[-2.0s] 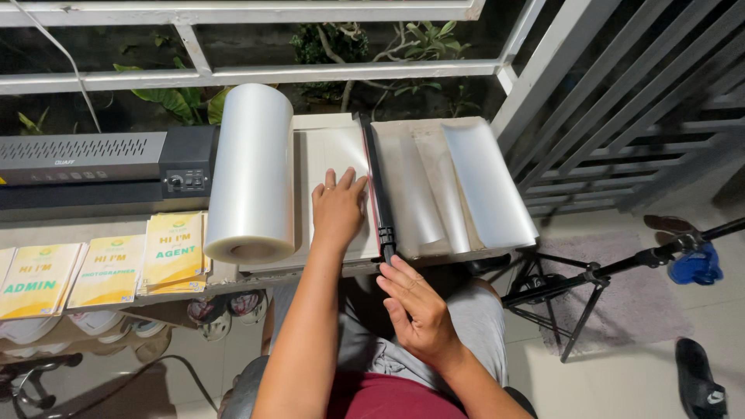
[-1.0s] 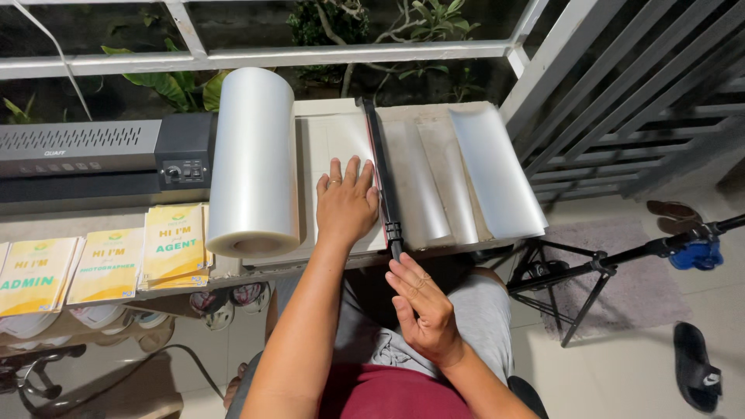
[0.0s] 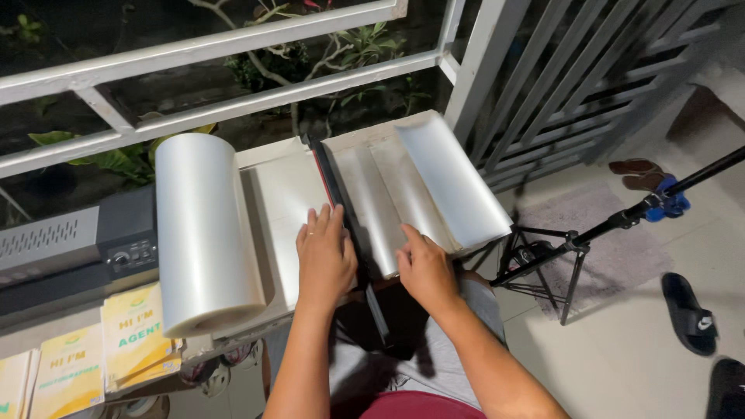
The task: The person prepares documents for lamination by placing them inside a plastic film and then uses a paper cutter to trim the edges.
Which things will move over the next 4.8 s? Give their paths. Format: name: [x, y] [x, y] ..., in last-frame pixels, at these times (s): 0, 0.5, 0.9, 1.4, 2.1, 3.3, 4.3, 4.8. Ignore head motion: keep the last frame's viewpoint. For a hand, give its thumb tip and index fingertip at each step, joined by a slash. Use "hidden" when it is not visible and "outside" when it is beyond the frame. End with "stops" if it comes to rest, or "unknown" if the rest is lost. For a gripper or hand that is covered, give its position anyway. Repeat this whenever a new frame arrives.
black paper cutter blade arm: [346, 228] [346, 228] [346, 228] [343, 227] [342, 228] [288, 43] stops
cut sheet of translucent film: [375, 209] [439, 165] [451, 182] [445, 183] stops
left hand: [346, 238]/[340, 208] [363, 238]/[347, 216] [366, 243]/[350, 220] [341, 262]/[337, 240] [339, 265]/[331, 246] [333, 283]/[330, 269] [182, 349]/[179, 294] [364, 269]/[356, 247]
right hand: [399, 253]/[402, 226] [490, 203]/[492, 187] [490, 205]/[498, 191] [365, 322]/[360, 276] [363, 311]/[353, 263] [331, 228]/[329, 206] [333, 211]/[329, 199] [395, 198]/[387, 190]

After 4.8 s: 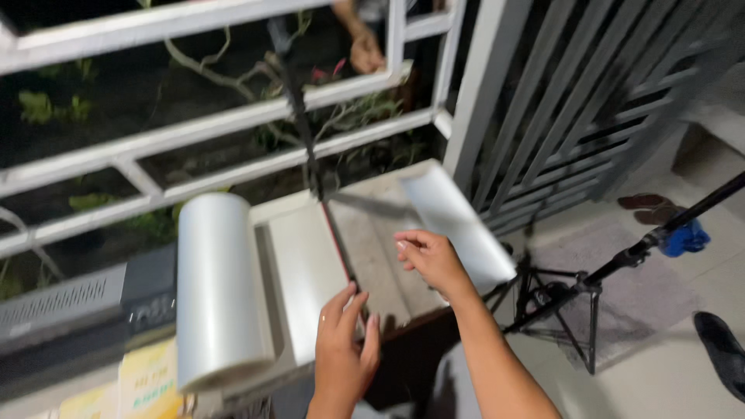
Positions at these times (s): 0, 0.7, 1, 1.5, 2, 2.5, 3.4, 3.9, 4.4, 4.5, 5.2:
roll of laminating film: [221, 291] [221, 291] [221, 291] [221, 291] [221, 291] [221, 291] [221, 291] [221, 291] [221, 291] [221, 291] [208, 282]
small yellow packet: hidden [410, 90] [412, 99] [421, 98] [374, 278] outside outside outside outside stops
left hand: [373, 316]/[365, 294] [384, 338]/[393, 326] [382, 336]/[392, 325] [387, 339]/[379, 330] [358, 346]/[339, 315] [311, 418]/[298, 380] outside outside [290, 344]/[288, 323] [328, 320]/[323, 302] [192, 387]/[184, 339]
right hand: [402, 245]/[395, 238] [414, 93]/[428, 95] [414, 106]/[428, 95] [429, 109]/[435, 92] [388, 258]/[390, 264] outside outside outside [303, 369]/[289, 365] [340, 324]/[328, 324] [322, 266]/[323, 258]

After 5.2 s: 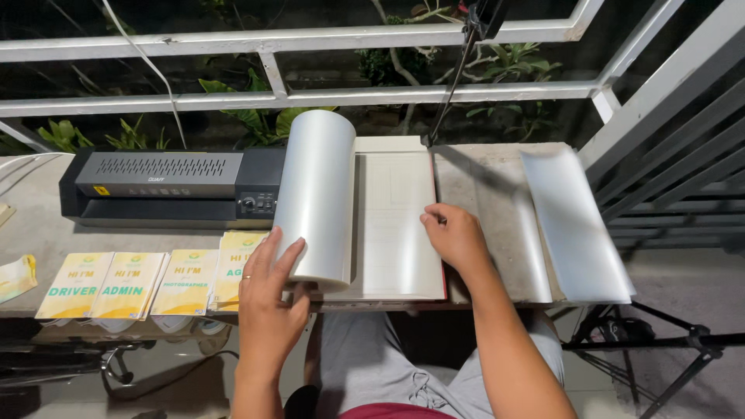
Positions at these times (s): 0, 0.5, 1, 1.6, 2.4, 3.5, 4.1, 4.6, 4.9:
roll of laminating film: [315, 199] [310, 199] [313, 201] [350, 200] [372, 199] [377, 199] stops
left hand: [296, 287]/[303, 245] [299, 259]/[253, 228] [304, 262]/[264, 238] [346, 262]/[301, 236] [364, 264]/[326, 233] [366, 262]/[330, 233] [369, 262]/[335, 231] [367, 259]/[333, 231] [367, 265]/[335, 228]
right hand: [425, 219]/[425, 212] [427, 211]/[425, 201] [438, 207]/[437, 197] [484, 210]/[482, 200] [448, 247]/[451, 214] [425, 251]/[424, 224] [429, 245]/[425, 231] [424, 244]/[411, 227] [423, 222]/[416, 222]

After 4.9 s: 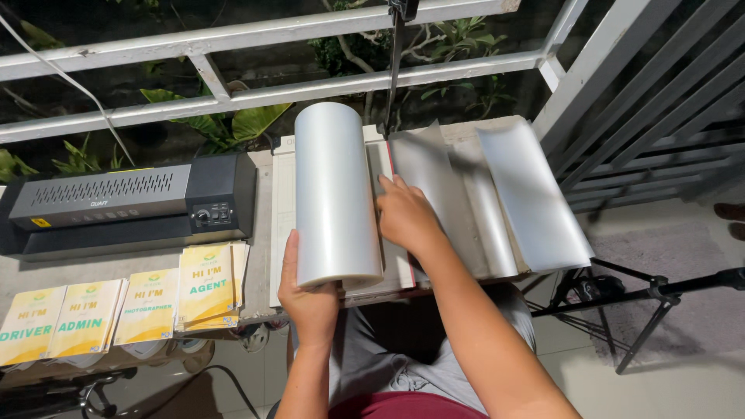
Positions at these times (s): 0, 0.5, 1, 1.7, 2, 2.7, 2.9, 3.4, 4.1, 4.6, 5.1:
cut sheet of translucent film: [485, 209] [485, 209] [485, 209] [485, 209] [494, 204] [501, 212] [497, 213] [555, 189] [557, 213] [488, 221] [461, 217]
left hand: [331, 266]/[292, 232] [332, 261]/[292, 235] [325, 264]/[290, 235] [375, 307]/[358, 279] [467, 310]/[472, 295] [485, 314]/[486, 284] [482, 314]/[483, 285] [535, 327]/[538, 317] [516, 240]/[515, 216] [458, 253]/[456, 232] [438, 246]/[429, 228]
right hand: [386, 214]/[380, 214] [382, 177]/[373, 167] [380, 178]/[375, 162] [515, 250]/[515, 248] [504, 249]/[512, 242] [519, 278]/[519, 280] [516, 275]/[514, 278] [591, 264]/[589, 268] [639, 315]/[627, 313] [538, 213]/[521, 214] [485, 204]/[483, 193]

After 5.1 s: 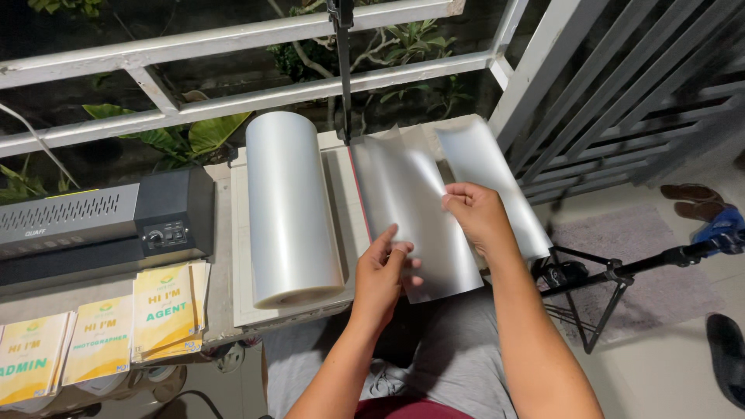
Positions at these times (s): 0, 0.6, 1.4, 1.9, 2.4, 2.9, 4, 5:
cut sheet of translucent film: [421, 216] [400, 206] stops
left hand: [402, 246]/[394, 229] [406, 273]/[373, 241] [391, 282]/[379, 250] [389, 282]/[379, 252] [389, 282]/[377, 251] [384, 292]/[377, 256] [384, 290]/[381, 258] [384, 286]/[380, 260]
right hand: [447, 201]/[444, 190] [425, 194]/[423, 185] [421, 195]/[419, 182] [423, 194]/[420, 182] [422, 192]/[418, 179] [420, 192]/[418, 179] [420, 192]/[419, 179] [415, 182]/[417, 163]

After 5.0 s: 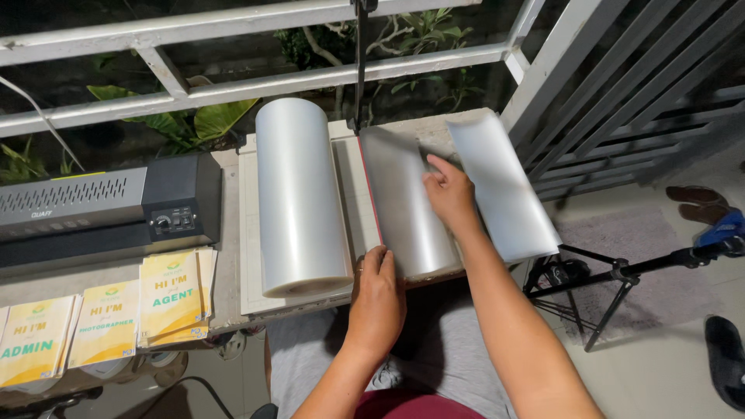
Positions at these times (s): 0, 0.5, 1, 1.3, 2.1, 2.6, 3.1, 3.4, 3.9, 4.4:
left hand: [394, 281]/[391, 254] [388, 286]/[390, 254] [396, 286]/[392, 255] [395, 286]/[391, 253] [408, 277]/[396, 255] [399, 278]/[393, 254] [411, 280]/[394, 253] [403, 278]/[389, 252] [397, 280]/[389, 255] [436, 281]/[439, 238]
right hand: [427, 177]/[429, 157] [408, 124]/[406, 107] [406, 128]/[399, 124] stops

